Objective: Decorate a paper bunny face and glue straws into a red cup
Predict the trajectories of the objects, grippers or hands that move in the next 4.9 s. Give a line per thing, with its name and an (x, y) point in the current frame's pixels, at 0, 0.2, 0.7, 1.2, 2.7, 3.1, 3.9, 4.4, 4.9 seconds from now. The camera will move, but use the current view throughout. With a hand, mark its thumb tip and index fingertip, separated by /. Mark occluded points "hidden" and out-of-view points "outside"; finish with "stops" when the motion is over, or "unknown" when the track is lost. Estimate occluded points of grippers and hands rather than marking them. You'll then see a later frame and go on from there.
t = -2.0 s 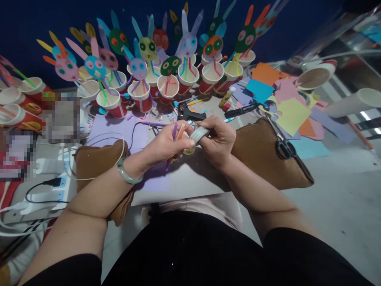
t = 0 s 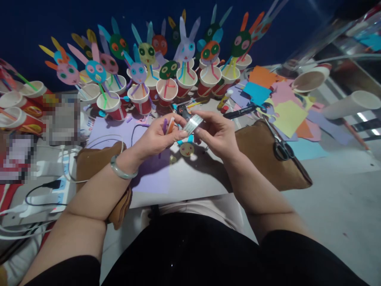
roll of white tape: (193, 125) (195, 130) (195, 130) (195, 131) stops
purple and orange straws: (167, 131) (170, 134) (174, 137) stops
left hand: (193, 135)/(185, 129) (195, 134)/(189, 133) (197, 138)/(191, 135) (201, 139)/(192, 135) (194, 138)/(188, 135) (191, 139)/(188, 135) (197, 138)/(188, 136) stops
right hand: (192, 130)/(191, 115) (191, 129)/(189, 120) stops

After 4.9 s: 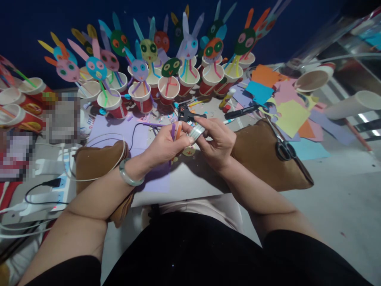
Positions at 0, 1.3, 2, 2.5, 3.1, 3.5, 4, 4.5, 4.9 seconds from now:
purple and orange straws: (175, 137) (175, 137) (175, 137) (167, 127) (173, 131) (172, 131) (171, 129) (172, 130) (167, 127)
left hand: (198, 138)/(191, 135) (198, 138)/(191, 135) (199, 137)/(191, 135) (187, 129)/(184, 128) (193, 134)/(182, 141) (187, 135)/(178, 140) (187, 133)/(181, 137) (188, 134)/(179, 140) (183, 131)/(179, 135)
right hand: (195, 131)/(190, 118) (195, 130)/(192, 118) (196, 130)/(192, 118) (200, 128)/(198, 115) (195, 130)/(195, 116) (194, 132)/(192, 118) (197, 127)/(194, 117) (195, 130)/(195, 118) (195, 126)/(199, 124)

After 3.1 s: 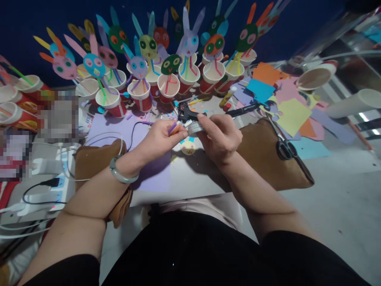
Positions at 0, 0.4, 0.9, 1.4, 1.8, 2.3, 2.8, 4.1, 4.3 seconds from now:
purple and orange straws: (173, 130) (172, 129) (171, 128) (172, 128) (167, 125) (167, 124) (166, 126) (167, 138) (166, 142)
left hand: (193, 133)/(181, 140) (187, 134)/(178, 139) (187, 131)/(181, 136) (188, 133)/(179, 139) (183, 130)/(179, 134) (187, 118)/(177, 126) (186, 122)/(180, 128) (188, 125)/(176, 132) (190, 126)/(173, 133)
right hand: (196, 129)/(195, 114) (194, 131)/(193, 117) (197, 126)/(195, 116) (195, 129)/(195, 117) (196, 124)/(200, 122) (195, 127)/(201, 126) (191, 124)/(201, 122) (187, 131)/(189, 131) (188, 129)/(189, 131)

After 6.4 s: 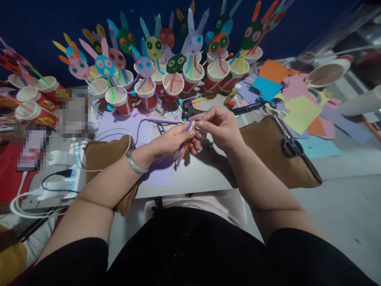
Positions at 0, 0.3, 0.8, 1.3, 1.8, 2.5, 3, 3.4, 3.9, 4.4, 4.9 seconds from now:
purple and orange straws: (184, 143) (184, 146) (183, 147) (182, 149) (183, 139) (183, 139) (182, 137) (182, 138) (182, 137) (186, 134) (186, 133)
left hand: (201, 129)/(198, 137) (197, 134)/(197, 140) (197, 133)/(197, 137) (201, 136)/(195, 141) (194, 125)/(196, 130) (197, 127)/(196, 137) (193, 122)/(194, 130) (195, 121)/(194, 129) (194, 122)/(193, 129) (197, 128)/(190, 137) (192, 129)/(189, 136)
right hand: (196, 123)/(203, 124) (192, 125)/(199, 126) (191, 126)/(198, 126) (191, 127)/(199, 127) (196, 120)/(206, 122) (195, 123)/(203, 124) (201, 118)/(207, 122) (193, 126)/(205, 129) (197, 124)/(206, 126) (189, 130)/(200, 133) (186, 129)/(200, 132)

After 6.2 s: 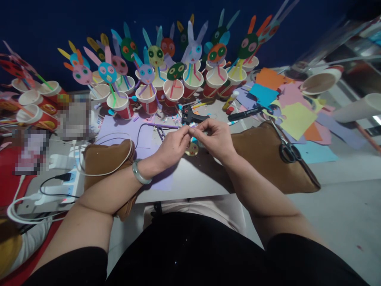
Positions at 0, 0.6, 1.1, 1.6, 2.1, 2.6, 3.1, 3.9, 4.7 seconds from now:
purple and orange straws: (186, 136) (186, 135) (186, 139) (186, 143) (189, 141) (189, 142) (189, 138) (190, 139) (190, 150)
left hand: (192, 133)/(190, 141) (198, 130)/(194, 138) (201, 130)/(194, 139) (202, 133)/(199, 139) (197, 127)/(199, 139) (200, 127)/(201, 143) (201, 126)/(197, 140) (202, 126)/(190, 134) (204, 145)/(193, 152)
right hand: (186, 129)/(197, 134) (188, 138)/(200, 129) (195, 131)/(200, 133) (200, 131)/(203, 132) (198, 131)/(201, 131) (200, 134)/(199, 128) (198, 134)/(197, 129) (201, 135)/(203, 130) (201, 152)/(196, 142)

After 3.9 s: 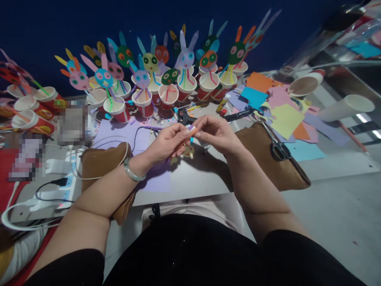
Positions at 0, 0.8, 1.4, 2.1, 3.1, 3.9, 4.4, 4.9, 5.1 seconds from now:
purple and orange straws: (185, 140) (184, 151) (181, 148) (184, 131) (183, 128) (181, 145) (183, 147) (180, 151) (180, 151)
left hand: (195, 127)/(185, 136) (197, 145)/(188, 153) (195, 135)/(189, 145) (187, 132)/(185, 134) (184, 125)/(181, 129) (192, 130)/(186, 131) (193, 131)/(189, 132) (189, 126)/(184, 131) (189, 127)/(184, 133)
right hand: (195, 136)/(197, 132) (195, 152)/(190, 143) (191, 144)/(195, 141) (186, 141)/(193, 129) (185, 134)/(192, 134) (188, 126)/(194, 131) (190, 125)/(193, 129) (185, 130)/(190, 133) (185, 131)/(190, 133)

